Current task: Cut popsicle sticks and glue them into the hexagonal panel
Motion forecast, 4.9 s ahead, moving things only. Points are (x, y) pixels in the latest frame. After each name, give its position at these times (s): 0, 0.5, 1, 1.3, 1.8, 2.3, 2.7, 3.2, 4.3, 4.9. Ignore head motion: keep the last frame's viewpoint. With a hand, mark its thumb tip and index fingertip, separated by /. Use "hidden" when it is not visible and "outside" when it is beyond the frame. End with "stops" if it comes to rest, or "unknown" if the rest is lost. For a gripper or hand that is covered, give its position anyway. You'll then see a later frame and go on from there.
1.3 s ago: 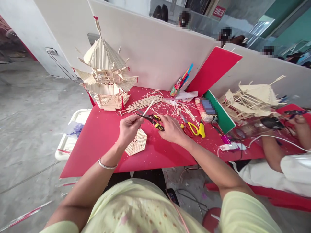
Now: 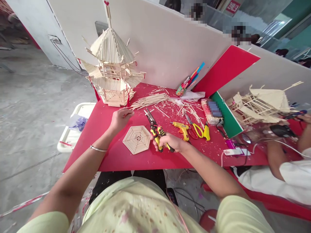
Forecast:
black and yellow snips: (155, 129) (151, 130) (150, 119) stops
red and yellow handled scissors: (193, 127) (193, 127) (193, 127) (193, 127) (193, 127) (193, 127) (193, 127) (200, 120) (182, 140) (212, 138)
thin wooden stick: (132, 110) (134, 113) (135, 117) (135, 116) (142, 119) (144, 119) (184, 125) (186, 123) (152, 122) (174, 124)
left hand: (136, 115)/(134, 113) (139, 115)/(137, 112) (137, 116)/(135, 116) (138, 116)/(136, 115) (144, 122)/(142, 120) (146, 122)/(145, 121) (187, 128)/(183, 127) (189, 126)/(185, 124) (155, 124)/(152, 122) (177, 128)/(173, 125)
right hand: (160, 146)/(153, 140) (155, 142)/(148, 141) (147, 125)/(157, 116) (149, 122)/(153, 116) (147, 120)/(148, 115) (146, 117)/(145, 120) (190, 125)/(186, 123) (195, 126)/(202, 118) (181, 145)/(183, 137) (206, 133)/(207, 132)

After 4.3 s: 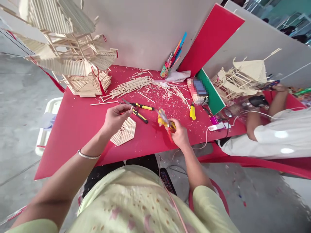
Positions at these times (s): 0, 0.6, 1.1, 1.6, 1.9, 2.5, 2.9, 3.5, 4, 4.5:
red and yellow handled scissors: (168, 123) (198, 117) (144, 117) (126, 113) (128, 110) (138, 99) (139, 102) stops
thin wooden stick: (132, 108) (157, 108) (126, 108) (103, 102) (106, 98) (118, 106) (121, 111) (121, 115) stops
left hand: (135, 111)/(133, 109) (160, 111)/(156, 109) (133, 111)/(133, 109) (111, 107)/(114, 107) (113, 103)/(115, 103) (118, 108)/(118, 111) (119, 113)/(118, 115) (116, 117)/(118, 117) stops
right hand: (167, 128)/(169, 120) (191, 112)/(193, 112) (140, 126)/(144, 114) (120, 120)/(125, 111) (122, 114)/(126, 108) (137, 102)/(140, 98) (132, 116)/(131, 115) (129, 126)/(125, 123) stops

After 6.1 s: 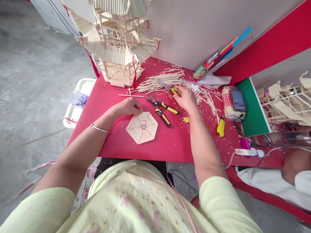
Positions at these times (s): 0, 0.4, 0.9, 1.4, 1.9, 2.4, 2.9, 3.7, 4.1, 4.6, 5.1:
red and yellow handled scissors: (172, 91) (175, 91) (175, 91) (175, 91) (175, 88) (157, 106) (156, 107) (168, 97) (171, 98) stops
thin wooden stick: (145, 112) (145, 112) (145, 112) (148, 102) (146, 97) (144, 96) (140, 96) (144, 96) (144, 105) (144, 111) (145, 112)
left hand: (140, 112)/(142, 113) (140, 112)/(141, 114) (140, 112)/(141, 113) (148, 105)/(147, 106) (148, 100)/(146, 100) (148, 98)/(147, 98) (143, 99)/(141, 103) (144, 100)/(143, 100) (143, 107)/(141, 107) (141, 113)/(142, 113) (138, 113)/(141, 115)

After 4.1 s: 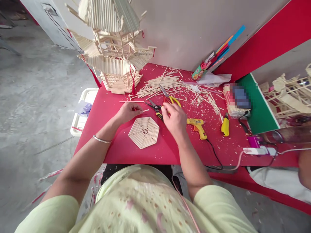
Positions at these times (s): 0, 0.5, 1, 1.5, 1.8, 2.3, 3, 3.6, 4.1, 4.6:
yellow hot glue gun: (197, 125) (197, 125) (197, 125) (197, 125) (197, 125) (197, 125) (197, 125) (196, 121) (154, 111) (151, 113)
thin wooden stick: (144, 111) (145, 116) (146, 117) (146, 117) (145, 117) (145, 117) (145, 117) (144, 112) (140, 108) (140, 107)
left hand: (143, 112)/(142, 112) (141, 118)/(142, 119) (139, 118)/(142, 120) (140, 118)/(141, 119) (140, 118)/(141, 119) (141, 118)/(141, 119) (141, 118)/(141, 119) (142, 115)/(141, 115) (140, 111)/(138, 112) (140, 110)/(137, 111)
right hand: (163, 109)/(162, 104) (151, 129)/(148, 127) (151, 129)/(148, 127) (151, 129)/(147, 127) (151, 129)/(148, 127) (151, 129)/(148, 126) (151, 129)/(148, 125) (195, 128)/(198, 123) (154, 119)/(160, 113) (155, 119)/(157, 113)

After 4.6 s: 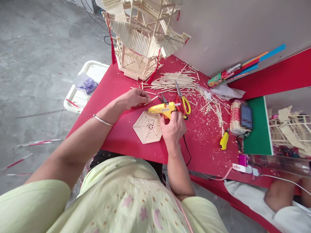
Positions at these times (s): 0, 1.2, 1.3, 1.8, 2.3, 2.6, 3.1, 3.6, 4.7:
yellow hot glue gun: (164, 109) (165, 109) (165, 109) (168, 111) (174, 112) (175, 113) (177, 115) (199, 130) (202, 132)
thin wooden stick: (153, 99) (153, 103) (153, 103) (154, 105) (154, 107) (155, 107) (155, 110) stops
left hand: (152, 102)/(149, 103) (151, 106)/(149, 107) (151, 107)/(149, 108) (150, 108)/(150, 109) (150, 109)/(150, 109) (151, 109)/(151, 109) (150, 110)/(151, 111) stops
right hand: (165, 117)/(169, 111) (166, 117)/(169, 111) (167, 117)/(170, 111) (170, 119)/(173, 113) (175, 120)/(178, 116) (176, 122)/(179, 117) (175, 121)/(181, 119) (196, 132)/(202, 133) (159, 129)/(157, 123)

